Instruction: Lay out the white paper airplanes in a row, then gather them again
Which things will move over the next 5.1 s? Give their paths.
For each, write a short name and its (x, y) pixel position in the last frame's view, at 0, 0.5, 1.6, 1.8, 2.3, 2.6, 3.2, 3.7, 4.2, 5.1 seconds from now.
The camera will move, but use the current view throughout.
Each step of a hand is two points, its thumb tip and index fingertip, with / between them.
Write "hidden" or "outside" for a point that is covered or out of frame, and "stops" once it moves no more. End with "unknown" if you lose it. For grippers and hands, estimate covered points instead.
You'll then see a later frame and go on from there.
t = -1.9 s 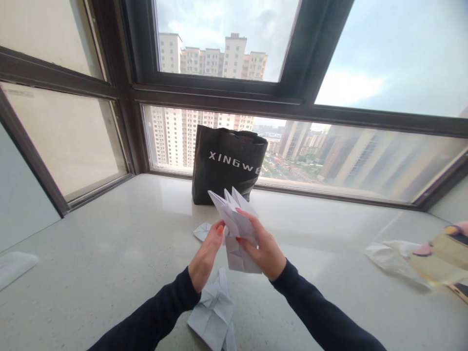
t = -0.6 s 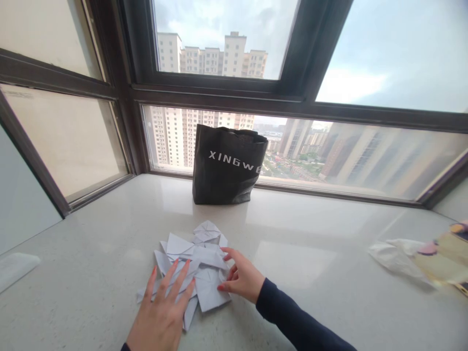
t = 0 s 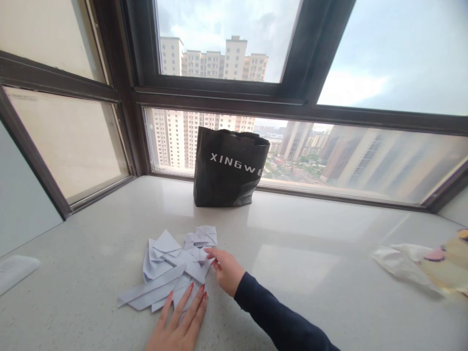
white paper airplane bunch: (164, 247) (152, 248) (154, 244) (154, 244) (153, 241) (148, 239) stops
small square white origami: (205, 235) hidden (172, 235) stops
large square white origami: (198, 293) (186, 291) (181, 291) (181, 291) (177, 281) (166, 280) stops
long white folded paper: hidden hidden (167, 273) (167, 273) (170, 267) (145, 268) stops
long white folded paper: hidden hidden (203, 284) (167, 323) (165, 307) (151, 305) stops
left hand: (207, 340)/(211, 303) (178, 304)/(166, 265) (164, 306)/(141, 263) (166, 301)/(143, 259) (172, 311)/(157, 264) (170, 303)/(160, 265) (201, 269)/(201, 250) (215, 283)/(220, 259) (231, 287)/(238, 259) (236, 287)/(239, 257)

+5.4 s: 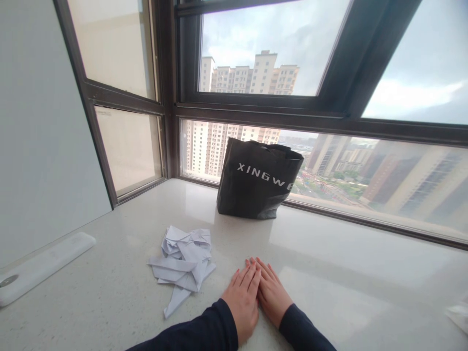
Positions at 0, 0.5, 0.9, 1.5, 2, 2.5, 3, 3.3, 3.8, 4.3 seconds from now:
white paper airplane bunch: (175, 236) (175, 236) (175, 236) (202, 240) (225, 244) (232, 245) (226, 247) (230, 245) (233, 246) (223, 250)
small square white origami: (201, 237) (201, 237) (201, 237) (201, 237) (251, 255) (256, 254) (246, 258) (251, 254) stops
large square white origami: (192, 279) (192, 279) (192, 279) (192, 279) (236, 313) (223, 323) stops
long white folded paper: (176, 300) (176, 300) (176, 300) (176, 300) (211, 326) (205, 319) stops
right hand: (256, 284)/(245, 266) (256, 284)/(246, 266) (256, 284)/(245, 266) (250, 279)/(244, 264) (256, 269)/(256, 250) (256, 271)/(254, 254) (246, 275)/(241, 262) (258, 267)/(251, 262) (249, 271)/(242, 268) (259, 267)/(250, 264)

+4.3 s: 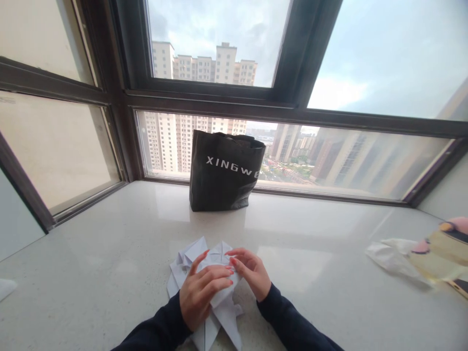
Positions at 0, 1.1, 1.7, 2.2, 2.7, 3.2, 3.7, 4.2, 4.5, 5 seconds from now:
white paper airplane bunch: (195, 253) (175, 231) (187, 225) (205, 227) (231, 236) (217, 249) (216, 245) (255, 239) (220, 253) (232, 253)
left hand: (218, 285)/(232, 289) (187, 231)/(188, 223) (194, 243)/(187, 235) (201, 231)/(200, 225) (198, 232)/(203, 233) (221, 267)/(220, 261) (214, 256)/(210, 264) (210, 252)/(210, 241) (222, 273)/(220, 292) (221, 266)/(223, 288)
right hand: (234, 258)/(227, 258) (213, 320)/(219, 257) (216, 276)/(216, 257) (234, 256)/(232, 236) (237, 249)/(240, 257) (226, 266)/(223, 272) (232, 262)/(233, 259) (242, 254)/(246, 247) (225, 264)/(227, 263) (227, 259)/(231, 265)

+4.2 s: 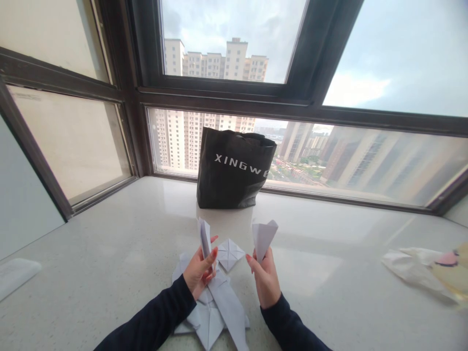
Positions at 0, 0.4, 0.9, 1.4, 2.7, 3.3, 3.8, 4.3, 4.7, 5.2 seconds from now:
white paper airplane bunch: (263, 238) (228, 250) (240, 251) (238, 245) (233, 249) (223, 241) (236, 258) (235, 260) (237, 264) (241, 272)
left hand: (217, 248)/(217, 238) (229, 269)/(226, 288) (228, 263)/(229, 284) (218, 250)/(228, 260) (227, 266)/(230, 282) (218, 249)/(221, 279) (235, 271)/(244, 293) (212, 252)/(240, 286) (222, 261)/(241, 293) (238, 285)/(247, 300)
right hand: (249, 253)/(252, 246) (232, 261)/(234, 260) (234, 257)/(238, 262) (242, 258)/(236, 258) (228, 265)/(226, 276) (237, 259)/(242, 246) (235, 260)/(243, 265) (233, 261)/(243, 267) (234, 264)/(236, 260) (241, 267)/(248, 273)

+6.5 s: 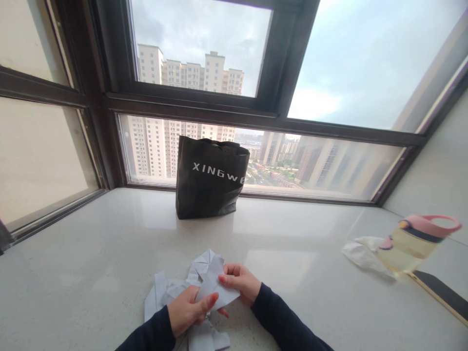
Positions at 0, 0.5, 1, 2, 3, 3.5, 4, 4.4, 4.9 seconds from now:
white paper airplane bunch: (217, 286) (219, 281) (247, 244) (245, 248) stops
small square white origami: (206, 260) (206, 260) (206, 260) (219, 248) (173, 236) (174, 244) (178, 241) (185, 251) (194, 265)
large square white origami: outside outside outside outside outside (186, 338) (208, 298) (217, 290) (218, 291)
long white folded paper: (201, 337) (201, 337) (201, 337) (201, 337) (201, 337) outside (220, 306) stops
left hand: (216, 293)/(226, 316) (213, 288)/(224, 311) (210, 277)/(221, 293) (209, 276)/(215, 298) (176, 241)/(175, 232) (177, 247)/(176, 237) (182, 248)/(181, 235) (216, 285)/(217, 266) (208, 278)/(219, 280)
right hand: (221, 280)/(225, 282) (221, 272)/(226, 276) (253, 242)/(255, 246) (227, 251)/(222, 253) (221, 296)/(216, 294) outside/(173, 318) (220, 276)/(212, 262) (227, 274)/(220, 262) (225, 269)/(221, 268)

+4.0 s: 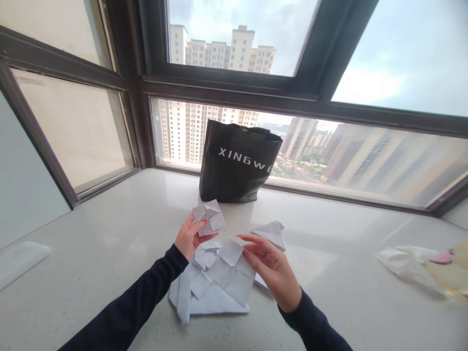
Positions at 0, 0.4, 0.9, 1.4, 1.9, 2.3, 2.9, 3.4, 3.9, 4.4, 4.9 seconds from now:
small square white origami: (208, 217) (215, 227) (223, 240) (233, 255) (209, 228) (210, 227) (227, 252) (225, 248) (230, 249) (209, 230) (222, 246)
large square white origami: (235, 270) (242, 265) (242, 267) (234, 255) (209, 228) (211, 227) (227, 252) (225, 248) (229, 249) (209, 229) (221, 245)
small square white origami: (200, 283) hidden hidden hidden (203, 282) (222, 248) (227, 246) (226, 247) (230, 250) (209, 231) (223, 247)
left hand: (210, 225)/(208, 214) (240, 261)/(240, 246) (233, 254)/(242, 258) (234, 253)/(235, 251) (211, 227)/(210, 223) (214, 230)/(213, 227) (221, 241)/(228, 241) (223, 238)/(228, 239) (229, 253)/(227, 239) (218, 230)/(223, 234) (229, 242)/(234, 252)
right hand: (246, 254)/(238, 241) (252, 254)/(245, 242) (248, 250)/(244, 249) (244, 250)/(248, 230) (214, 281)/(207, 275) (239, 248)/(237, 250) (233, 258)/(228, 261) (230, 260)/(226, 255) (240, 247)/(240, 251) (253, 258)/(250, 248) (239, 253)/(240, 240)

